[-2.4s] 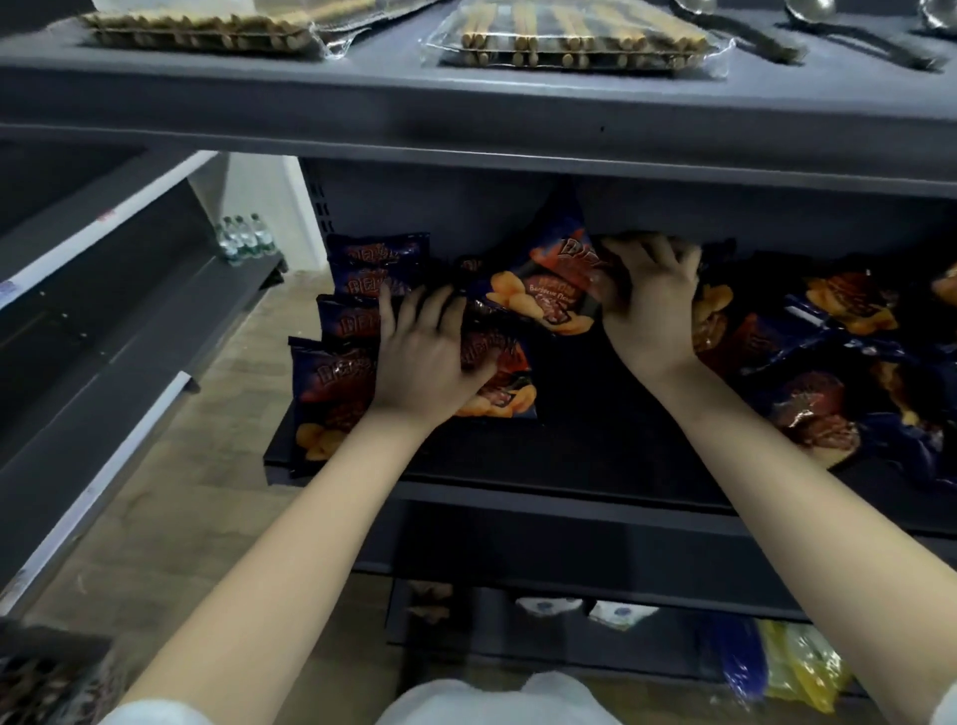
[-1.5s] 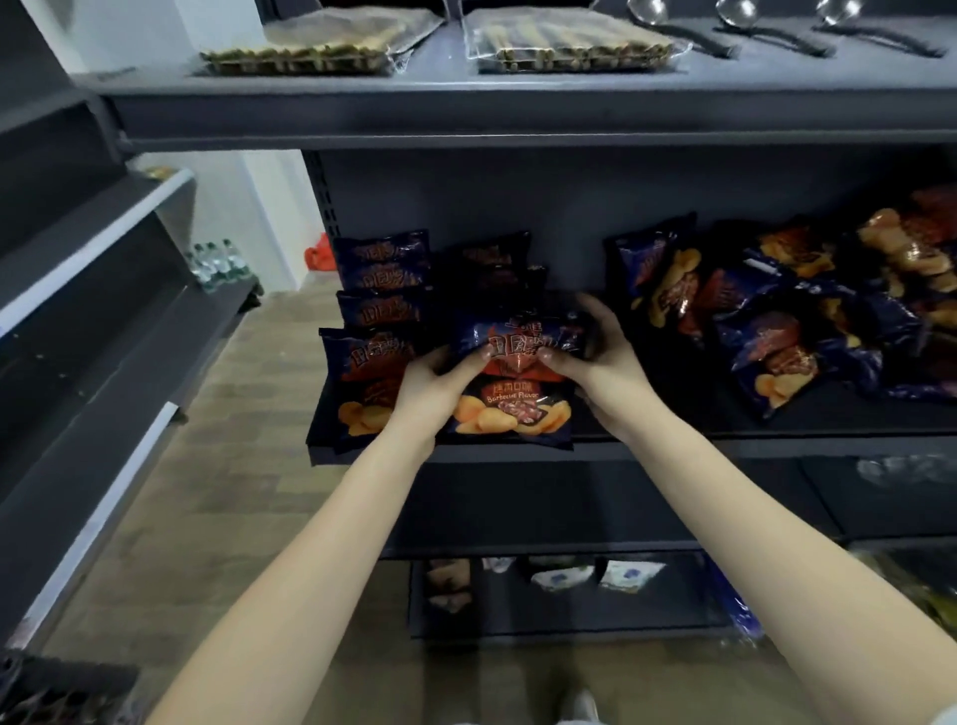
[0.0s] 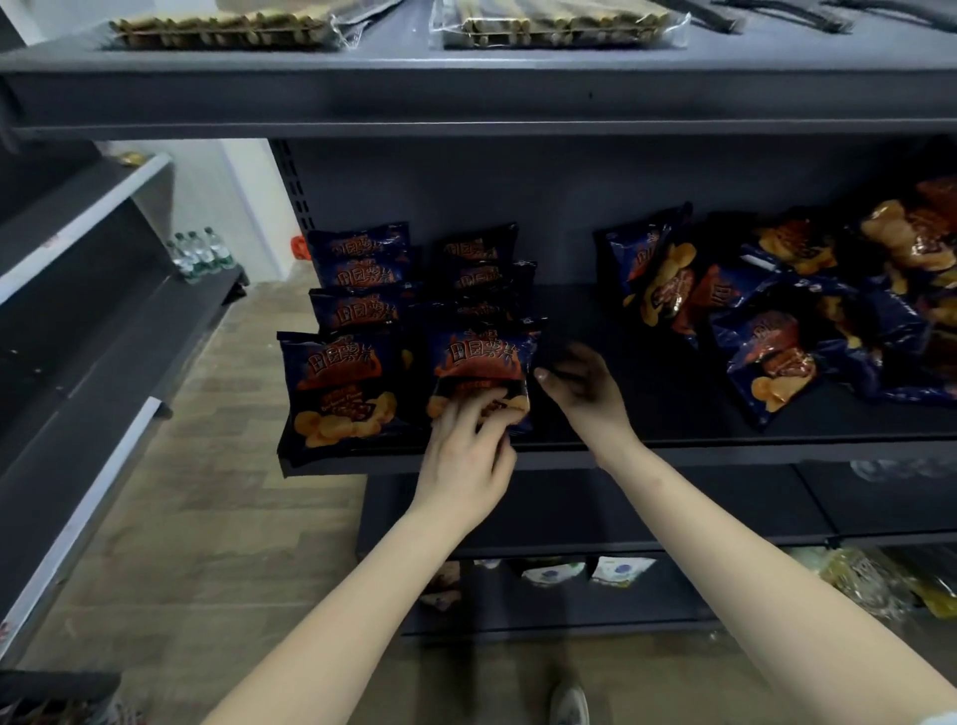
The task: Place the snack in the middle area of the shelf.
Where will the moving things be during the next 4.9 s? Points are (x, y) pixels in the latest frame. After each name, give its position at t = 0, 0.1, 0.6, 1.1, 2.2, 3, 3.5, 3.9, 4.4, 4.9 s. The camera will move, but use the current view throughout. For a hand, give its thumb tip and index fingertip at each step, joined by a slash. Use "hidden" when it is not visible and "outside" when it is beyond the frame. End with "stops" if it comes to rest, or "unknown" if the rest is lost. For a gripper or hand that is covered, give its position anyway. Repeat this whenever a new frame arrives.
dark blue chip bag: (770, 359) (770, 359) (770, 359) (742, 348) (636, 325) (564, 291) (561, 265) (558, 263) (570, 258) (570, 258)
dark blue chip bag: (721, 292) (721, 292) (721, 292) (721, 292) (721, 292) (721, 292) (721, 292) (721, 292) (721, 292) (708, 274)
left hand: (503, 436)/(514, 413) (532, 423)/(543, 399) (730, 368)/(703, 325) (731, 336)/(683, 328) (636, 319)/(572, 295) (626, 405)/(617, 387) (620, 413)/(610, 397) (620, 413)/(610, 398) (635, 389)/(630, 356) (740, 308)/(678, 235)
right hand: (535, 371)/(566, 342) (558, 364)/(584, 336) (809, 354)/(831, 327) (756, 408)/(755, 373) (655, 326)/(660, 306) (592, 284)/(595, 275) (593, 268)/(602, 255) (588, 275)/(599, 268) (623, 282)/(632, 253) (805, 321)/(813, 300)

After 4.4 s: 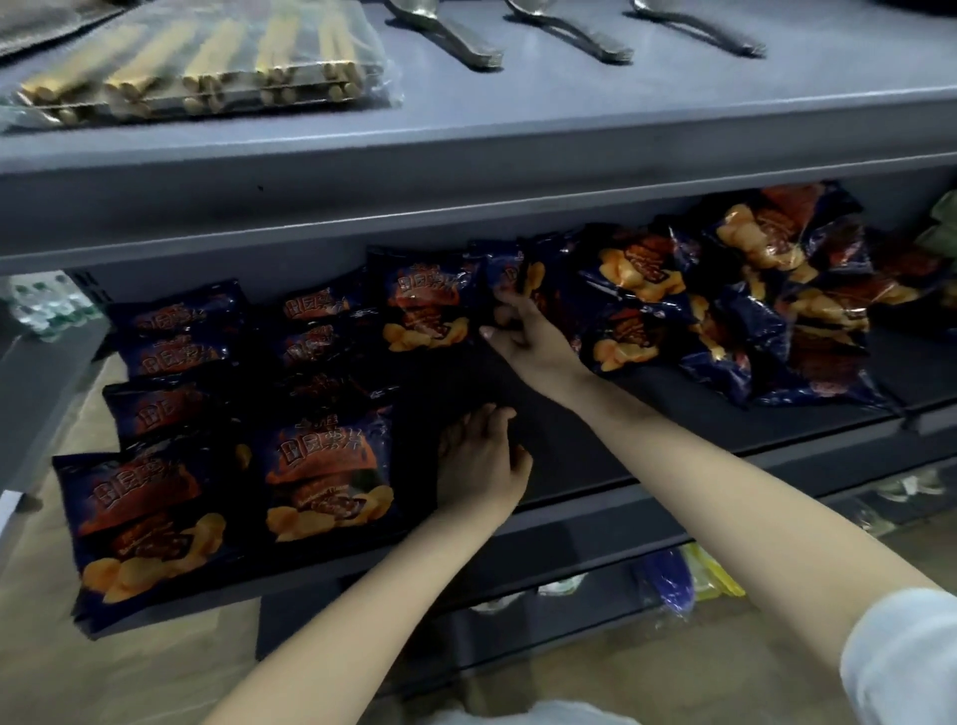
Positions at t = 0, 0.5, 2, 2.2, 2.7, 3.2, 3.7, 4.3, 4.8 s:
dark blue chip bag: (571, 314) (569, 304) (555, 338) (536, 342) (528, 377) (528, 387) (551, 355) (540, 391) (526, 379)
left hand: (517, 441)/(509, 401) (612, 337)/(539, 265) (574, 411)/(543, 339) (561, 405)/(532, 328) (494, 351)/(481, 349) (467, 349)/(501, 350) (470, 379)/(488, 375) (525, 388)/(495, 358) (505, 373)/(491, 355)
right hand: (484, 328)/(493, 290) (670, 351)/(676, 325) (582, 341)/(572, 328) (604, 335)/(550, 331) (584, 371)/(580, 339) (567, 411)/(566, 385) (557, 410)/(552, 394) (580, 373)/(582, 327) (555, 394)/(548, 361)

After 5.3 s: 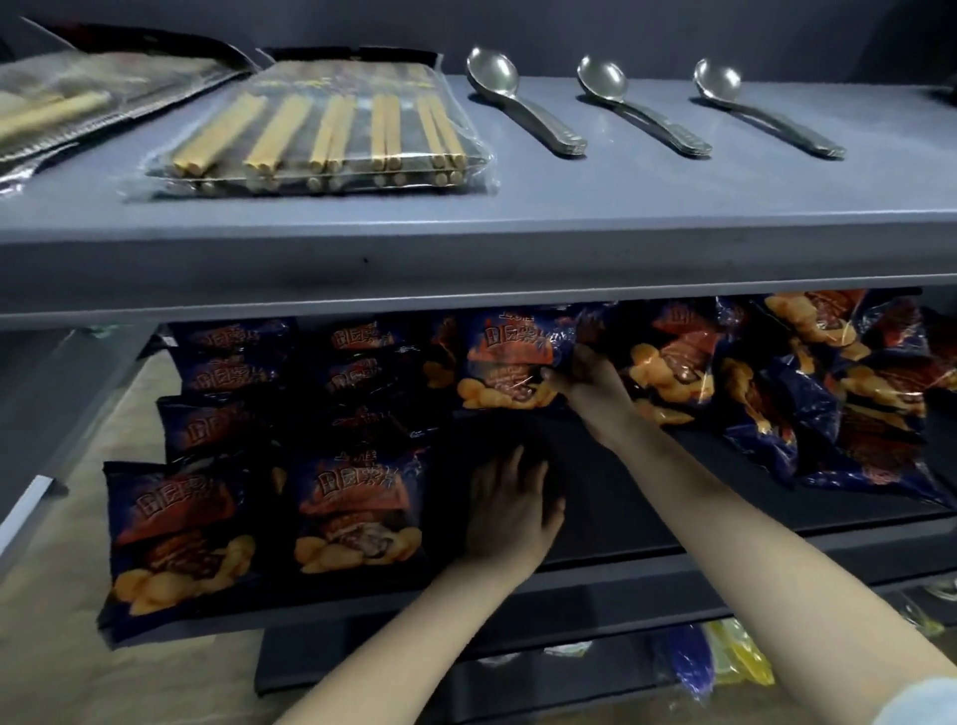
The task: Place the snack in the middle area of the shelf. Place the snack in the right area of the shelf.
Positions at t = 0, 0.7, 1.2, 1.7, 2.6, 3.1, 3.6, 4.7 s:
dark blue chip bag: (510, 360) (474, 376) (481, 351) stops
dark blue chip bag: (676, 356) (676, 356) (676, 356) (680, 421) (672, 433) (661, 437) (617, 434) (482, 405)
left hand: (560, 492)/(541, 453) (557, 506)/(544, 463) (572, 443)/(540, 402) (664, 472)/(676, 411) (660, 453)/(610, 393) (620, 430)/(615, 424) (566, 418)/(553, 387) (545, 525)/(538, 488)
right hand: (537, 373)/(540, 347) (503, 382)/(512, 377) (592, 349)/(598, 318) (669, 472)/(674, 413) (662, 491)/(675, 438) (663, 490)/(676, 437) (654, 409)/(676, 379) (511, 406)/(522, 377)

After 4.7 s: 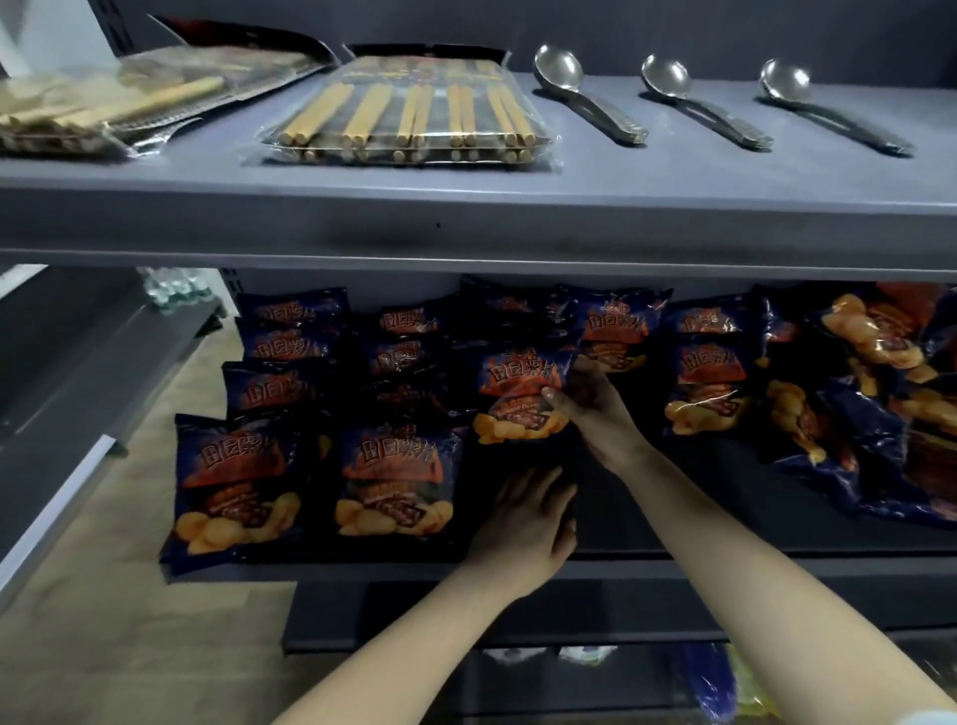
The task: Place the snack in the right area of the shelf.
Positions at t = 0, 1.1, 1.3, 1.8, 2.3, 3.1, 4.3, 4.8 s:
dark blue chip bag: (707, 386) (708, 385) (697, 383) (695, 393) (692, 407) (649, 424) (525, 437) (542, 446)
left hand: (574, 516)/(569, 481) (699, 394)/(663, 353) (704, 384)/(652, 383) (702, 397)/(658, 386) (691, 410)/(671, 372) (614, 412)/(604, 385) (428, 409)/(421, 394) (268, 440)/(246, 398)
right hand: (547, 398)/(560, 371) (745, 435)/(758, 417) (752, 462)/(763, 440) (741, 456)/(745, 436) (746, 382)/(749, 362) (665, 424)/(667, 394) (544, 446)/(573, 406) (374, 416)/(387, 364)

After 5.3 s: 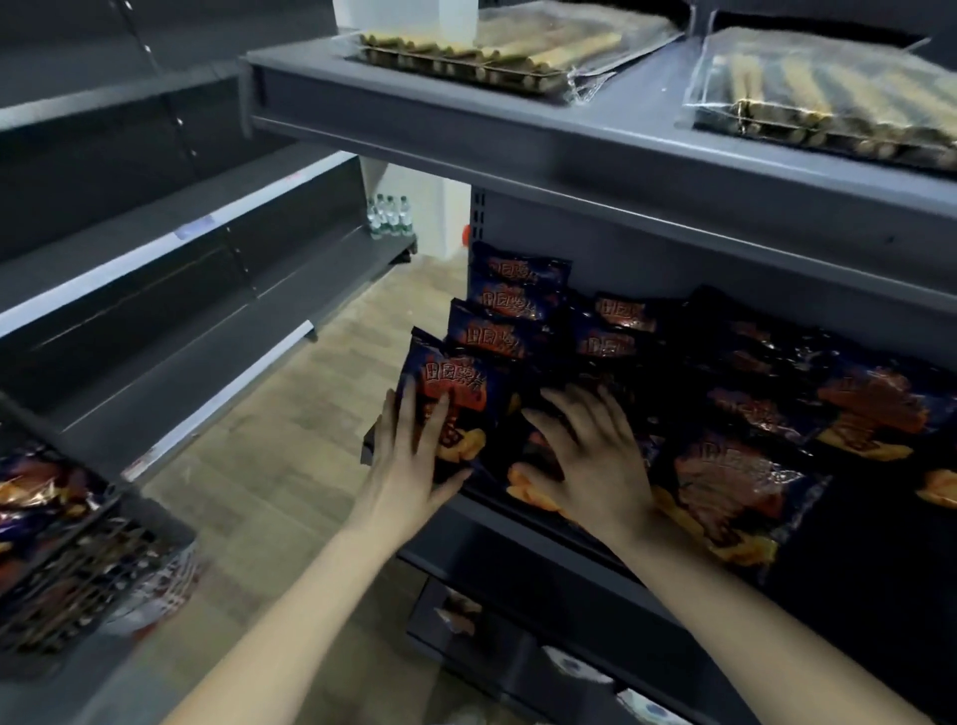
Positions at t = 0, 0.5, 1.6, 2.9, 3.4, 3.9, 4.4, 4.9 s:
left hand: (468, 469)/(443, 396) (467, 464)/(484, 411) (513, 468)/(512, 394) (537, 495)/(536, 426) (532, 493)/(535, 422) (748, 543)/(770, 473) outside outside
right hand: (519, 453)/(536, 405) (523, 441)/(531, 403) (598, 384)/(594, 362) (617, 320)/(619, 273) (760, 343)/(749, 317) (950, 516)/(932, 472) outside outside

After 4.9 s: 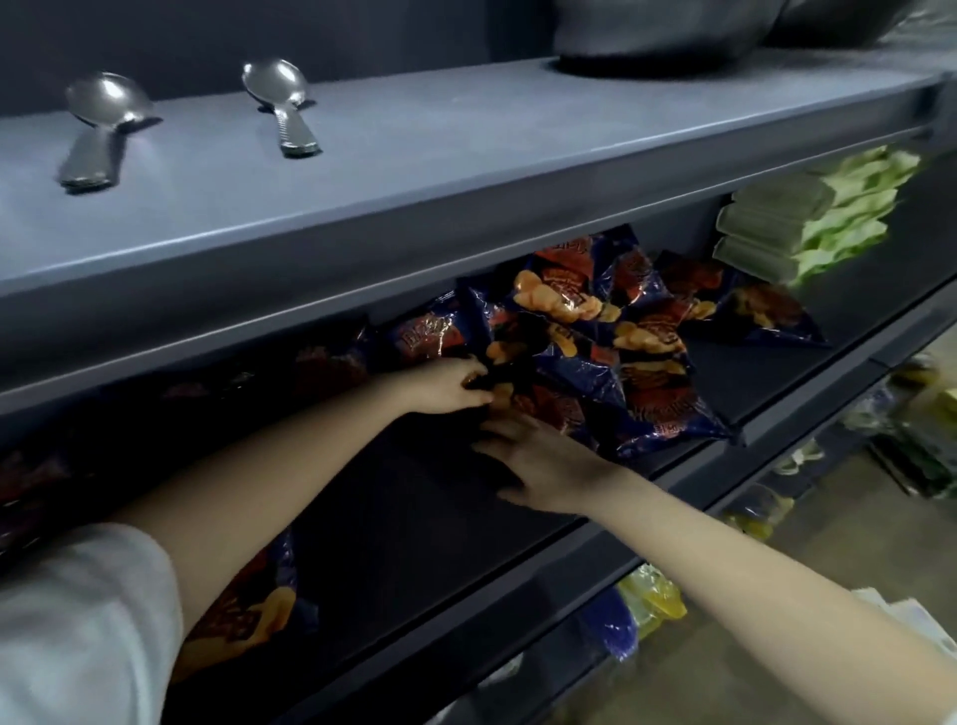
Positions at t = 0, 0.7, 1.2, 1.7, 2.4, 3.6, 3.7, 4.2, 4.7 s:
dark blue chip bag: (538, 407) (497, 479) (424, 434) (440, 419) (362, 400) (345, 415) (345, 414) (351, 419) (351, 419)
dark blue chip bag: (429, 336) (429, 336) (429, 336) (429, 336) (429, 336) (429, 336) (429, 336) (438, 366) (447, 375)
left hand: (492, 399)/(487, 374) (493, 423)/(460, 427) (390, 435)/(377, 432) (400, 424)/(382, 404) (415, 504)/(391, 476) (431, 530)/(419, 510) (431, 533)/(422, 515) (433, 536)/(426, 518) (434, 530)/(420, 510)
right hand: (493, 488)/(467, 435) (484, 496)/(463, 484) (449, 359)/(431, 327) (457, 411)/(447, 386) (378, 392)/(392, 367) (344, 391)/(352, 334) (344, 391)/(352, 333) (372, 333)/(384, 306) (441, 369)/(429, 342)

